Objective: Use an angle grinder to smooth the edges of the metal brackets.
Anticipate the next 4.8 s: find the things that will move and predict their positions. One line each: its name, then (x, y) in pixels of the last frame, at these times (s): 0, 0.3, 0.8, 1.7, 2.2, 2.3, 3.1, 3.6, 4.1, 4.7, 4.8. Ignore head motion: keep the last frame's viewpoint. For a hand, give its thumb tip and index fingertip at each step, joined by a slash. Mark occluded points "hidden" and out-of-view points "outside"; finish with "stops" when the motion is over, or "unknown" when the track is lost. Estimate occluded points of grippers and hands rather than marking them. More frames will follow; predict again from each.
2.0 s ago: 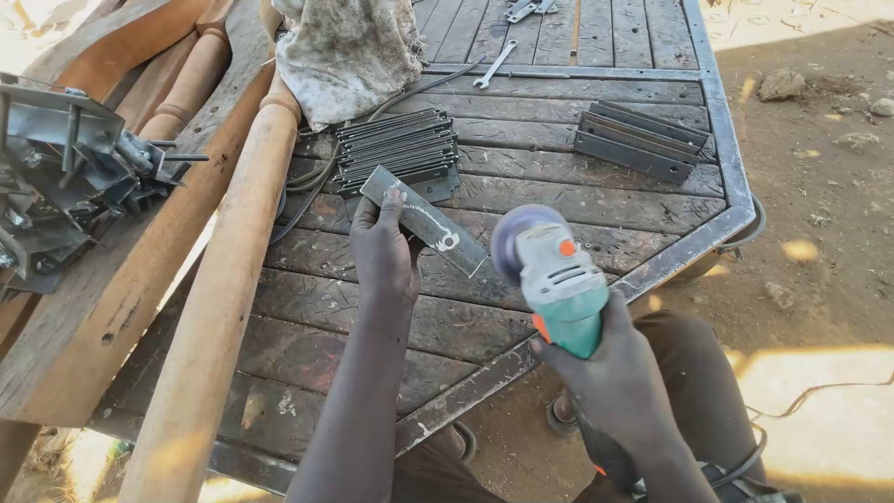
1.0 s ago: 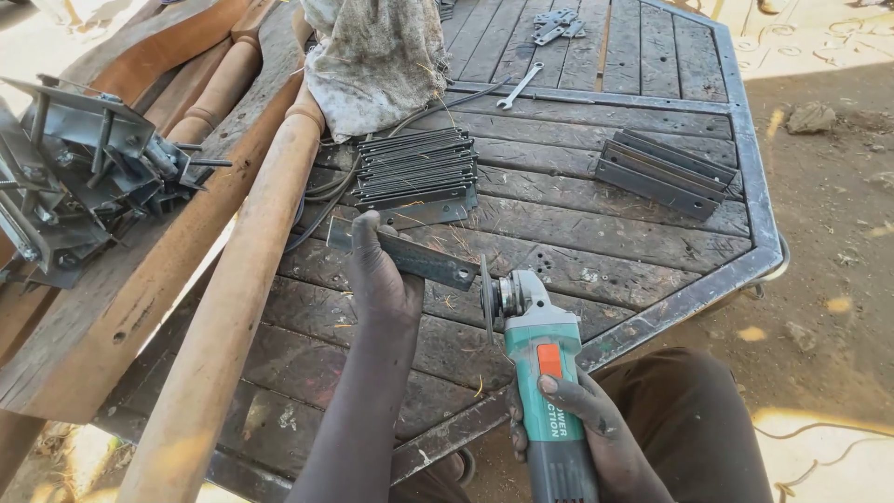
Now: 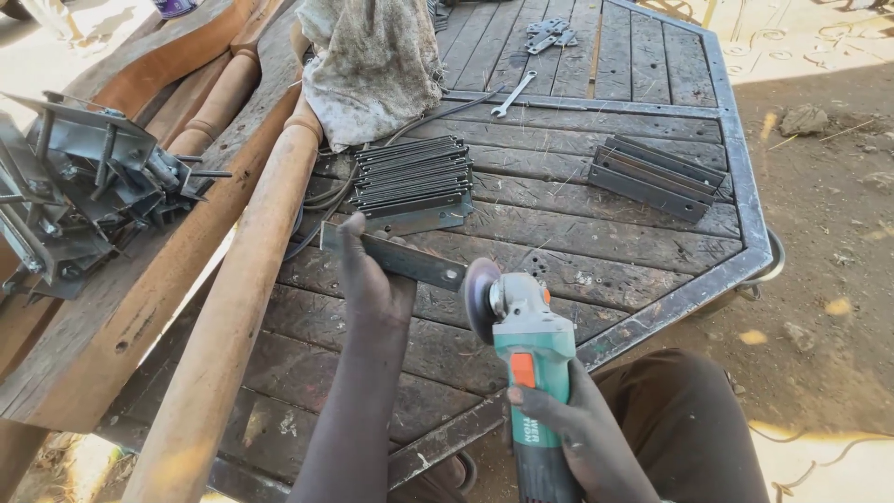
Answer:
teal angle grinder: (534, 366) (556, 362) (516, 382) (511, 384) (521, 384) (521, 385) (532, 351) (502, 355) (504, 354) (512, 355) (514, 355)
steel angle bracket: (395, 257) (388, 263) (385, 268) (383, 268) (387, 271) (384, 271) (406, 278) (401, 281) (405, 284) stops
left hand: (363, 217)/(367, 227) (333, 224)/(362, 203) (325, 238)/(346, 228) (323, 238)/(351, 237) (330, 229)/(351, 227) (322, 229)/(345, 223) (361, 226)/(391, 265) (352, 233)/(372, 268) (364, 237)/(381, 270) (374, 238)/(383, 274) (376, 239)/(382, 275)
right hand: (510, 393)/(518, 355) (541, 384)/(534, 367) (493, 418)/(502, 352) (484, 421)/(500, 344) (509, 414)/(503, 383) (510, 413)/(505, 379) (515, 372)/(514, 348) (480, 384)/(486, 339) (479, 382)/(484, 346) (486, 384)/(498, 330) (489, 385)/(501, 330)

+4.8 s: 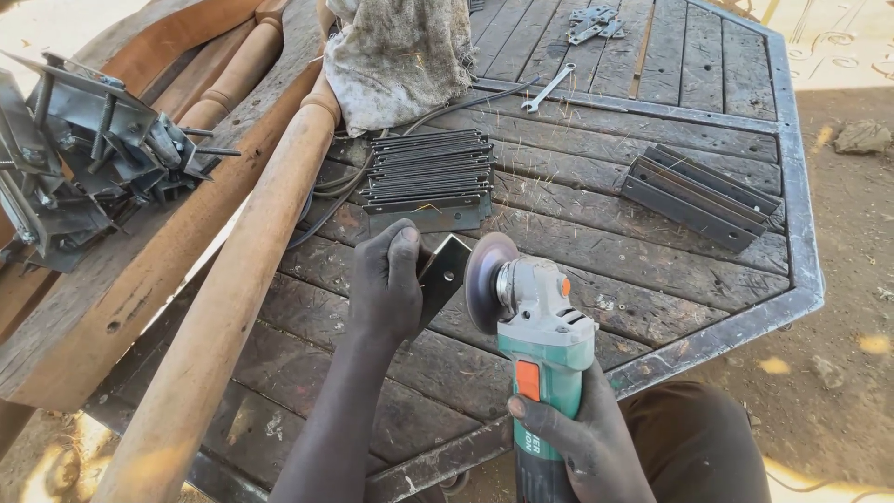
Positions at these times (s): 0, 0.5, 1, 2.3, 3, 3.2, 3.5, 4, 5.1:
teal angle grinder: (543, 372) (553, 367) (564, 369) (571, 370) (559, 372) (564, 371) (569, 371) (574, 370) (592, 358)
steel angle bracket: (440, 279) (434, 278) (435, 277) (466, 268) (463, 276) (467, 277) (467, 279) (464, 275) (466, 307)
left hand: (407, 231)/(410, 271) (396, 230)/(410, 267) (396, 228)/(406, 267) (438, 232)/(455, 282) (436, 242)/(451, 291) (442, 245)/(454, 290) (446, 245)/(461, 289) (438, 243)/(446, 291) (458, 254)/(458, 308)
right hand: (514, 402)/(530, 341) (507, 398)/(545, 335) (542, 397)/(549, 355) (577, 395)/(527, 378) (547, 397)/(521, 364) (551, 395)/(532, 361) (549, 400)/(545, 367) (542, 401)/(566, 342) (541, 384)/(610, 370)

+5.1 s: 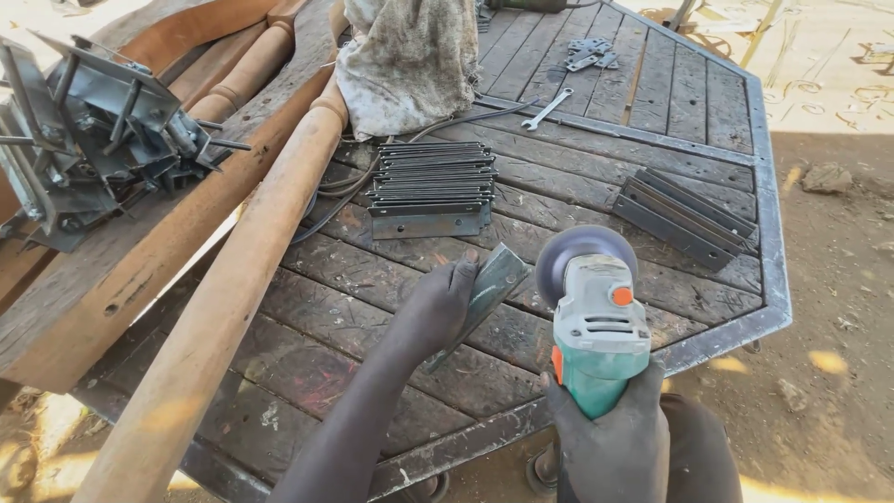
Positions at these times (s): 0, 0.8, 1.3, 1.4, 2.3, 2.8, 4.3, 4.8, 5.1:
teal angle grinder: (596, 356) (581, 365) (649, 341) (673, 353) (695, 360) (647, 362) (684, 365) (626, 362) (601, 363)
steel angle bracket: (478, 303) (480, 323) (499, 307) (494, 295) (475, 282) (517, 272) (497, 246) (494, 238) (490, 244)
left hand: (473, 252)/(470, 303) (495, 261)/(501, 303) (492, 253)/(513, 288) (495, 255)/(507, 269) (458, 281)/(454, 273) (488, 299)/(501, 244) (467, 247)/(485, 242) stops
right hand: (549, 378)/(612, 368) (540, 391)/(596, 367) (595, 361)/(651, 332) (627, 362)/(671, 328) (658, 360)/(683, 342) (606, 376)/(637, 346) (630, 378)/(690, 356) (586, 383)/(643, 364) (563, 386)/(630, 353)

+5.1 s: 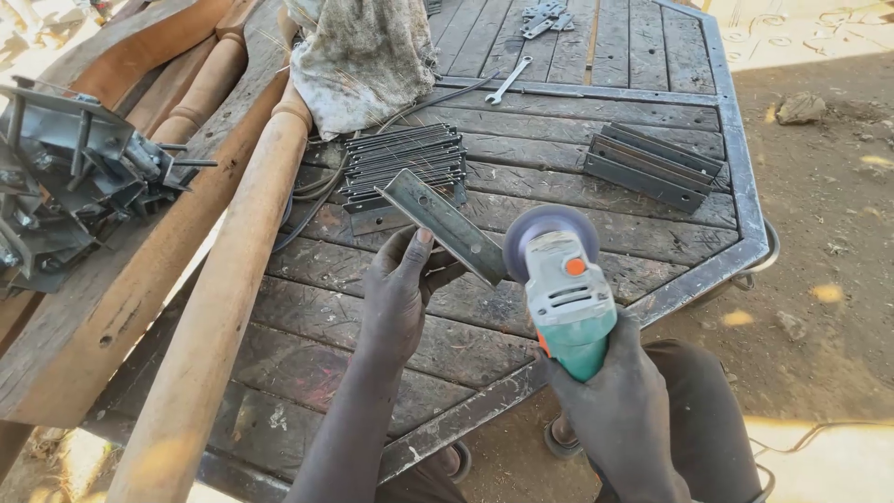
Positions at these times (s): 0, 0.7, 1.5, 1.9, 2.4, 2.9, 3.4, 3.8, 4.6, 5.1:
teal angle grinder: (574, 328) (593, 366) (632, 342) (650, 337) (702, 336) (722, 328) (696, 316) (555, 303) (535, 315) (529, 316)
steel angle bracket: (443, 228) (446, 226) (428, 254) (411, 208) (381, 205) stops
steel angle bracket: (643, 184) (643, 184) (643, 184) (643, 184) (643, 184) (633, 181) (484, 255) (411, 264) (398, 262) (397, 266)
left hand: (425, 233)/(438, 225) (433, 260)/(424, 248) (416, 274)/(413, 240) (364, 207)/(374, 207) (532, 204)/(558, 182) (612, 182)/(605, 190) (458, 214)/(481, 250) (401, 212)/(408, 258) (424, 219)/(405, 263) (426, 220)/(410, 265)
right hand: (540, 358)/(603, 315) (576, 393)/(565, 348) (609, 358)/(611, 340) (630, 349)/(623, 336) (696, 342)/(675, 321) (716, 334)/(689, 327) (674, 324)/(663, 313) (572, 313)/(511, 310) (552, 327)/(507, 337) (543, 331)/(508, 350)

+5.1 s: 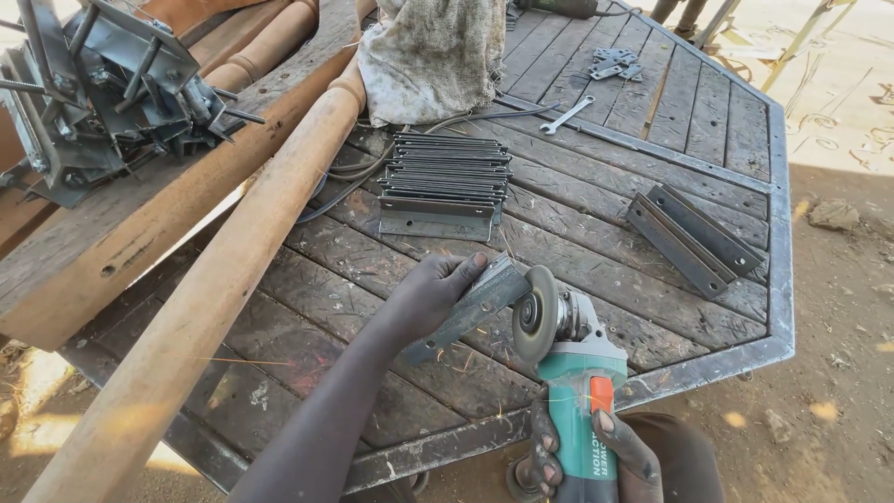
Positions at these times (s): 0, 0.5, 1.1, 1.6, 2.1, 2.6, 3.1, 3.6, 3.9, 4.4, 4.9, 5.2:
teal angle grinder: (583, 391) (576, 392) (559, 386) (567, 390) (564, 392) (584, 388) (580, 385) (624, 388) (612, 394) (606, 391) (596, 386) (598, 386)
steel angle bracket: (467, 309) (460, 303) (465, 305) (470, 307) (461, 313) (462, 322) (458, 313) (499, 293) (502, 280) (499, 291) (500, 296) (504, 298)
left hand: (489, 256)/(460, 297) (479, 246)/(454, 284) (477, 246)/(463, 289) (482, 250)/(472, 295) (469, 247)/(465, 287) (489, 263)/(489, 298) (482, 259)/(488, 289) (507, 307)/(488, 300) (497, 274)/(474, 285) (493, 270)/(482, 286) (495, 279)/(488, 294) (494, 292)/(491, 291)
right hand: (598, 415)/(549, 420) (585, 414)/(532, 399) (534, 407)/(549, 356) (539, 405)/(559, 364) (552, 414)/(545, 393) (541, 406)/(586, 361) (532, 403)/(586, 365) (588, 399)/(624, 363) (573, 401)/(605, 376) (563, 403)/(607, 369) (553, 400)/(600, 359) (558, 399)/(601, 359)

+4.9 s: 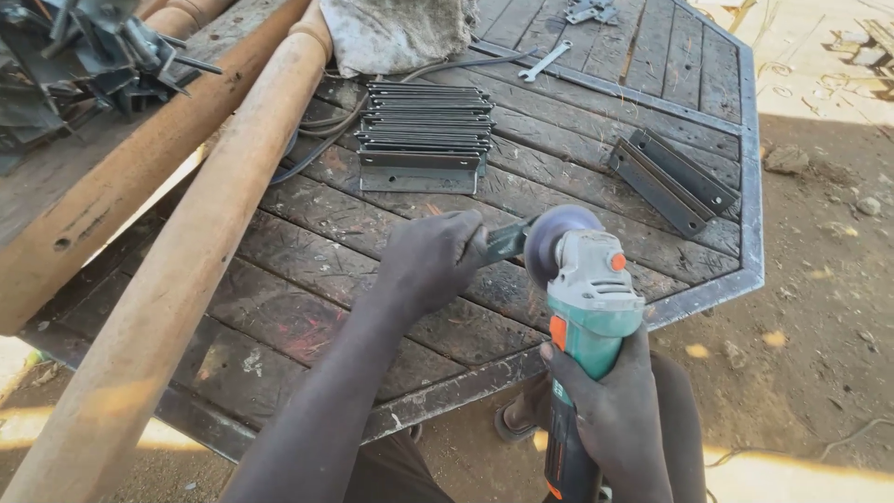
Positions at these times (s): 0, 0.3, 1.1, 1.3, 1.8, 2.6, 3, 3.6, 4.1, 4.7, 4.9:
teal angle grinder: (590, 333) (591, 332) (601, 341) (574, 347) (564, 347) (560, 345) (562, 346) (599, 341) (613, 336) (584, 342) (580, 340)
steel angle bracket: (496, 245) (499, 248) (471, 222) (460, 225) (461, 243) (458, 251) (453, 227) (452, 198) (461, 270) (497, 237) (508, 248)
left hand: (481, 233)/(474, 249) (482, 246)/(478, 246) (457, 216)/(460, 217) (447, 203)/(437, 233) (452, 209)/(437, 234) (454, 216)/(440, 228) (439, 204)/(429, 219) (438, 182)/(417, 210) (466, 273)/(453, 234) (487, 244)/(494, 212) (497, 254)/(503, 224)
right hand: (548, 349)/(591, 306) (554, 348)/(592, 306) (591, 355)/(579, 349) (564, 363)/(553, 338) (550, 366)/(536, 340) (547, 366)/(535, 339) (535, 372)/(550, 324) (572, 356)/(583, 339) (591, 347)/(589, 338) (548, 361)/(576, 322) (544, 359)/(579, 328)

